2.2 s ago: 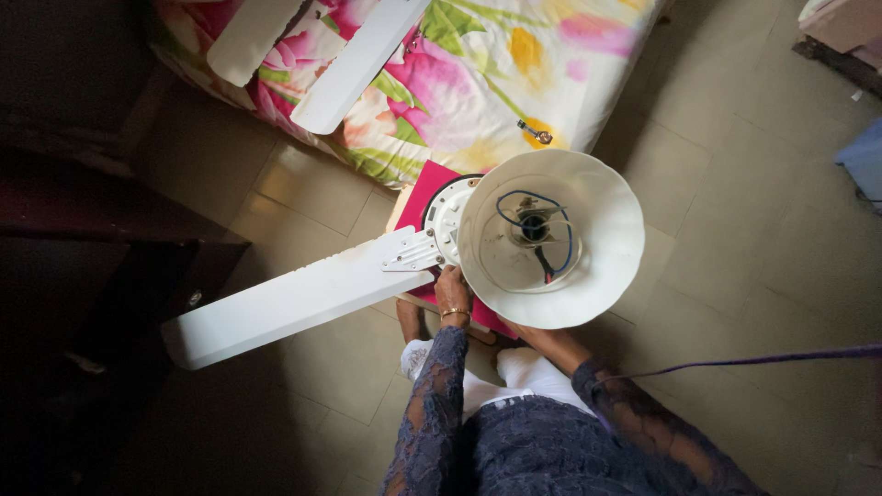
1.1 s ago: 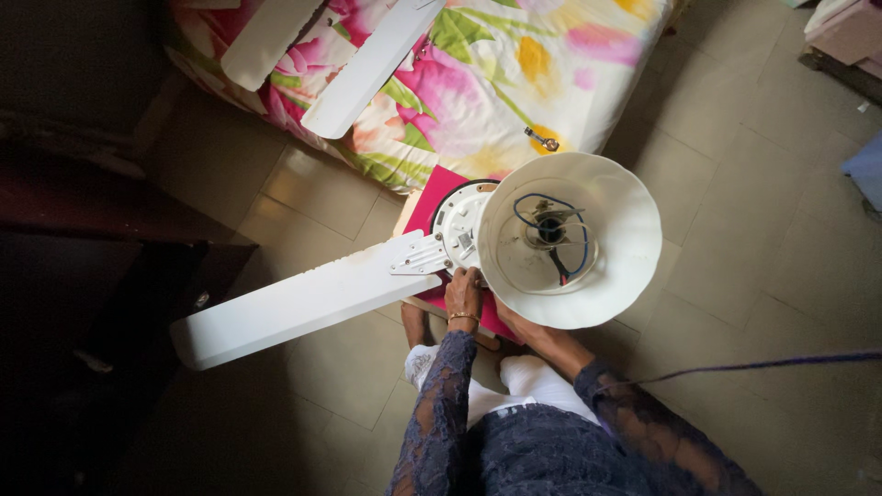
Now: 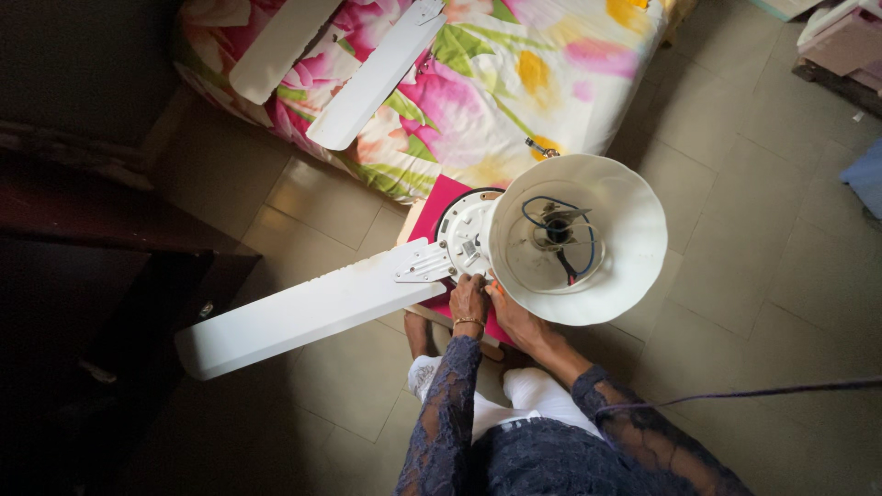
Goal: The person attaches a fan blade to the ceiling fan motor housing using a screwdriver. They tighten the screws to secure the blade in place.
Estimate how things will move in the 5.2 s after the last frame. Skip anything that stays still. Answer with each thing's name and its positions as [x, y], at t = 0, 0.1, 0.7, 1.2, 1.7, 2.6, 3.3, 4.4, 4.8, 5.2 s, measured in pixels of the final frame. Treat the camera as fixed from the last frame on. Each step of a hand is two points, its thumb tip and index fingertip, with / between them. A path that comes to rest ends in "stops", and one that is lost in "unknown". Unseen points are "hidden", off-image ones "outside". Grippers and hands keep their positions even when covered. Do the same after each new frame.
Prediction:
orange-handled screwdriver: [491, 288] [490, 286] [492, 283] [491, 287] [500, 296] hidden hidden [505, 302] [512, 294] [502, 302]
right hand: [489, 288]/[490, 273] [493, 292]/[491, 274] [493, 294]/[488, 270] [494, 294]/[498, 281] [502, 297]/[505, 292] [504, 302]/[504, 303] [500, 312]/[500, 309] [503, 303]/[506, 286] [504, 299]/[509, 282] [505, 306]/[497, 296]

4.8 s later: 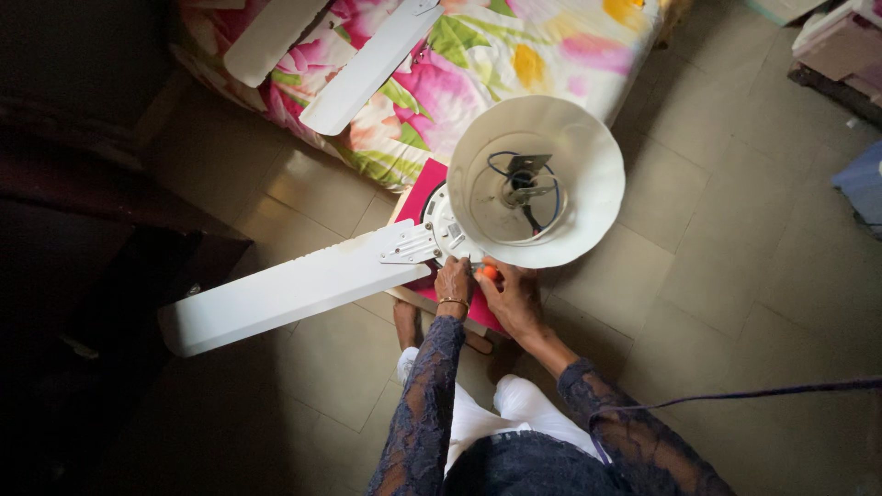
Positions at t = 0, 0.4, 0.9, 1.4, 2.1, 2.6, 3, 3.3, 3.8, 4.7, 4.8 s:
right hand: [479, 277]/[486, 261] [480, 284]/[472, 273] [482, 284]/[470, 275] [478, 282]/[481, 264] [486, 285]/[482, 279] [490, 288]/[481, 275] [483, 268]/[488, 243] [494, 283]/[480, 274] [489, 277]/[482, 268] [472, 287]/[474, 263] [483, 278]/[491, 255]

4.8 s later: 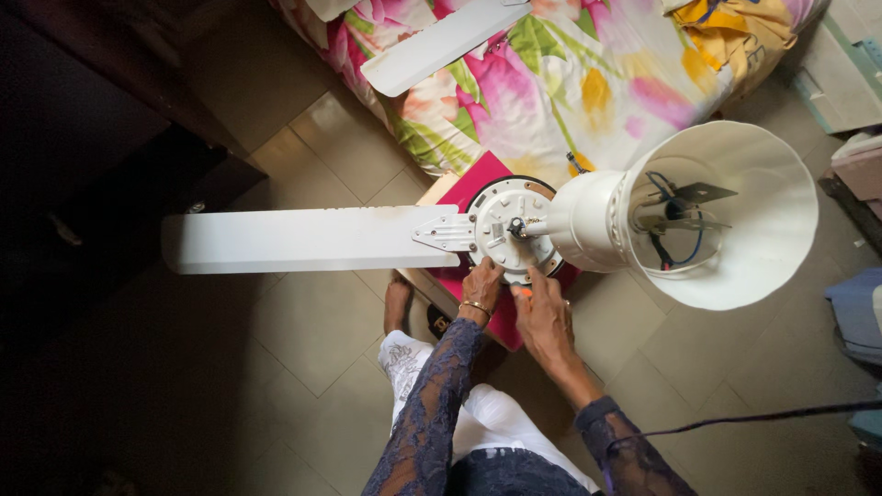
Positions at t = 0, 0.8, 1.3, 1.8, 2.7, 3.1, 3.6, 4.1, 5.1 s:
orange-handled screwdriver: [521, 291] [529, 297] [518, 285] [512, 287] [501, 300] [515, 292] [514, 295] [507, 293] [506, 292]
right hand: [519, 291]/[531, 271] [522, 298]/[524, 284] [522, 289]/[522, 275] [512, 295]/[513, 266] [507, 319]/[496, 301] [515, 293]/[514, 279] [502, 289]/[507, 282] [492, 294]/[503, 283] [503, 288]/[496, 268]

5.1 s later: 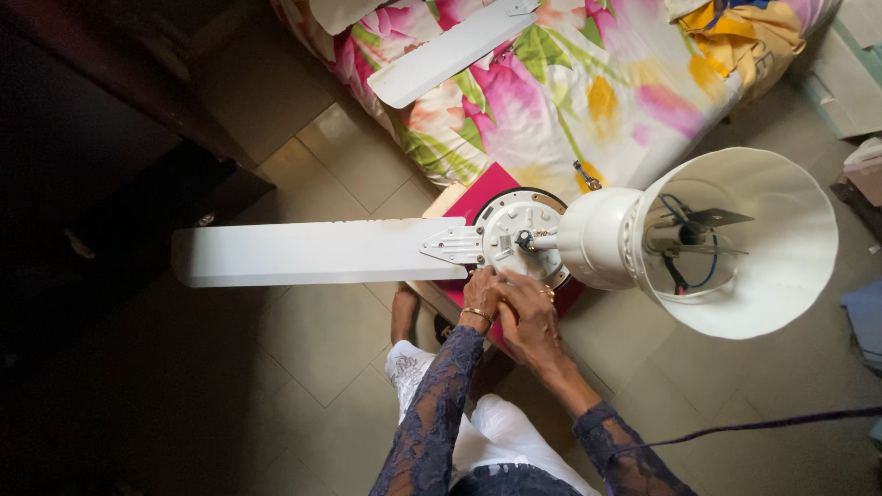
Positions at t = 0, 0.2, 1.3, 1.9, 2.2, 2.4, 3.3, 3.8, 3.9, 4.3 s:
left hand: [502, 284]/[501, 283] [501, 285]/[502, 281] [497, 290]/[501, 283] [500, 291]/[500, 287] [497, 288]/[500, 288] [501, 291]/[501, 290] [499, 295]/[499, 289] [489, 292]/[491, 289] stops
right hand: [505, 302]/[497, 282] [507, 296]/[514, 277] [505, 303]/[516, 276] [504, 304]/[517, 276] [515, 313]/[504, 300] [497, 323]/[500, 301] [507, 316]/[509, 304] [499, 310]/[504, 305] [494, 317]/[495, 308] [503, 319]/[511, 307]

